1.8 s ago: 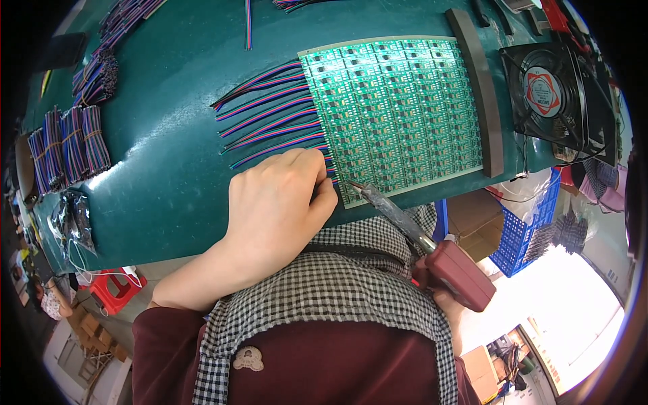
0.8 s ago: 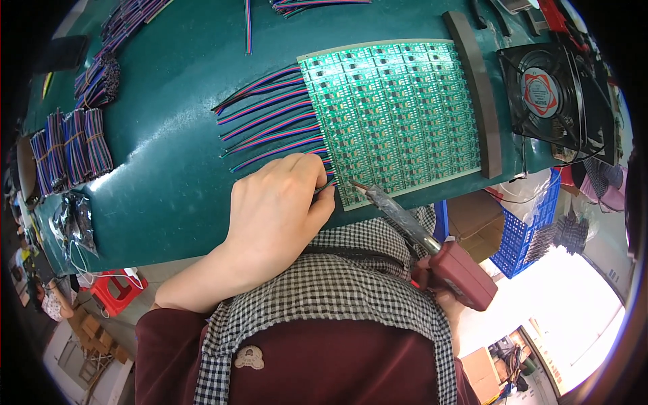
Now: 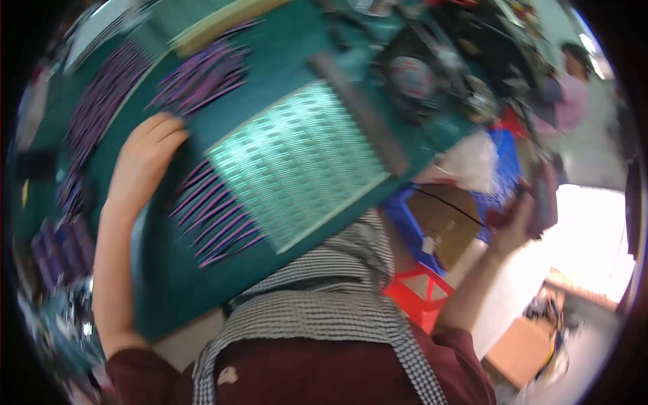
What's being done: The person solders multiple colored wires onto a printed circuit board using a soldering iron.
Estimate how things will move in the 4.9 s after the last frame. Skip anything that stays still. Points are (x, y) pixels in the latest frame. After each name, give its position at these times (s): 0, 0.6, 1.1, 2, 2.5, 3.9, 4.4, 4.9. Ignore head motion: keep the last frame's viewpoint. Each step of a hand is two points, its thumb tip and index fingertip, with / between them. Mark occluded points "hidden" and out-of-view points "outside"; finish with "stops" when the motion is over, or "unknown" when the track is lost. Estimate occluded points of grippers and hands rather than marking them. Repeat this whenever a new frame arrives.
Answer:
red soldering gun: (539, 194) (539, 251) (420, 263) (401, 263) (395, 262) (404, 256) (398, 261) (393, 264)
left hand: (165, 149)/(179, 133) (171, 143)/(178, 130) (261, 251)/(258, 251) (253, 242)/(247, 239) (256, 240)/(247, 237) (257, 251)/(252, 250) (264, 245)/(258, 245) (263, 244)/(257, 248)
right hand: (524, 192)/(525, 178) (528, 257)/(527, 231) (392, 286)/(399, 274) (391, 302)/(388, 259) (385, 300)/(386, 259) (403, 296)/(387, 251) (395, 299)/(383, 254) (393, 301)/(385, 261)

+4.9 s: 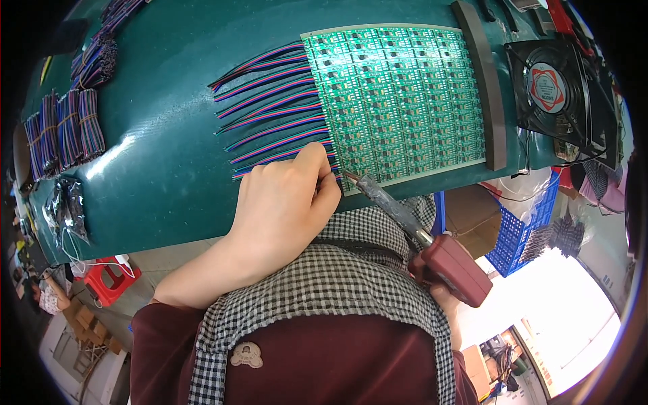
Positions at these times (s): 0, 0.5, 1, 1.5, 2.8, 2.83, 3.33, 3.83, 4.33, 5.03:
red soldering gun: (440, 254) (443, 257) (446, 255) (449, 254) (441, 255) (442, 256) (450, 256) (449, 254) (440, 251) (549, 269)
left hand: (322, 177)/(314, 179) (323, 175)/(313, 177) (324, 173)/(315, 176) (324, 173)/(314, 176) (308, 203)/(328, 179) (308, 203)/(328, 179) (309, 206)/(330, 179) (310, 200)/(329, 179) (311, 196)/(328, 180) (301, 193)/(319, 181)
right hand: (427, 293)/(430, 245) (418, 293)/(429, 247) (424, 293)/(429, 249) (434, 294)/(433, 238) (420, 294)/(426, 246) (420, 293)/(426, 246) (424, 294)/(431, 244) (431, 295)/(434, 237) (425, 294)/(433, 234) (546, 288)/(552, 249)

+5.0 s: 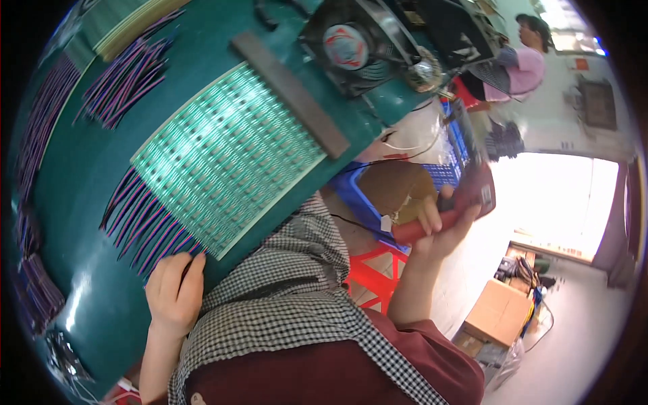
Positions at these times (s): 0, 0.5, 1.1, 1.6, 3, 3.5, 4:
red soldering gun: (469, 192) (474, 183) (347, 254) (350, 252) (388, 212) (390, 229) (356, 252)
multicolored ribbon wire: hidden hidden (206, 244) (207, 244) (177, 264) stops
left hand: (196, 268)/(198, 255) (202, 269)/(201, 253) (207, 265)/(205, 250) (208, 264)/(205, 250) (154, 134)/(158, 111) (166, 187)/(168, 167) (209, 280)/(209, 256)
right hand: (477, 211)/(461, 173) (479, 201)/(468, 173) (348, 297)/(332, 251) (352, 293)/(338, 248) (391, 252)/(368, 210) (391, 267)/(365, 227) (356, 296)/(341, 253)

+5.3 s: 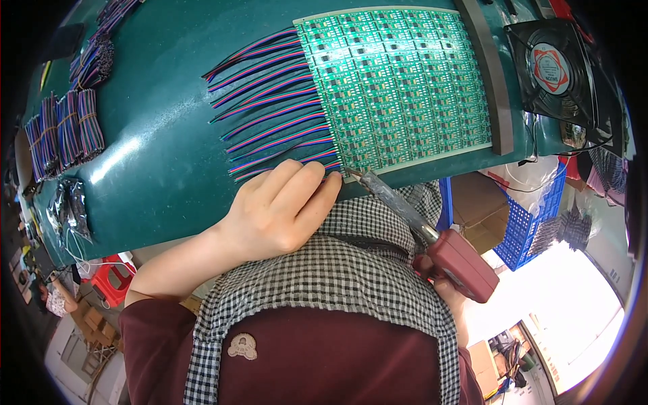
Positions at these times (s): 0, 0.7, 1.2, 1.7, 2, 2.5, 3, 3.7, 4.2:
red soldering gun: (448, 249) (444, 254) (445, 254) (449, 251) (453, 248) (524, 219) (561, 218) (499, 153) (479, 128)
multicolored ribbon wire: (336, 171) (338, 172) (339, 175) (341, 175) (341, 174) (321, 182) (297, 192) hidden hidden
multicolored ribbon wire: hidden hidden hidden hidden hidden hidden outside (325, 25) (322, 36)
left hand: (312, 195)/(329, 176) (314, 195)/(329, 177) (310, 197)/(332, 178) (318, 189)/(325, 180) (314, 195)/(327, 180) (339, 32)/outside outside (303, 52)/(322, 22) (298, 66)/(316, 34)
right hand: (426, 286)/(435, 240) (423, 282)/(432, 244) (424, 290)/(434, 244) (421, 285)/(435, 244) (425, 287)/(437, 239) (513, 260)/(499, 203) (548, 250)/(519, 194) (496, 190)/(469, 152) (476, 164)/(441, 144)

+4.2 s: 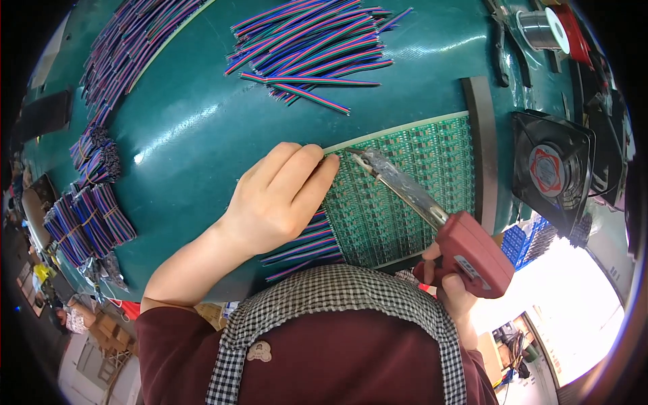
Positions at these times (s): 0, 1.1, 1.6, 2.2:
red soldering gun: (461, 239) (448, 242) (453, 247) (446, 245)
multicolored ribbon wire: (332, 153) (323, 158) stops
left hand: (312, 185)/(328, 157) (303, 186)/(317, 161) (301, 187)/(315, 163) (302, 189)/(315, 167)
right hand: (445, 285)/(430, 239) (426, 290)/(430, 231) (433, 295)/(429, 239) (418, 294)/(433, 233)

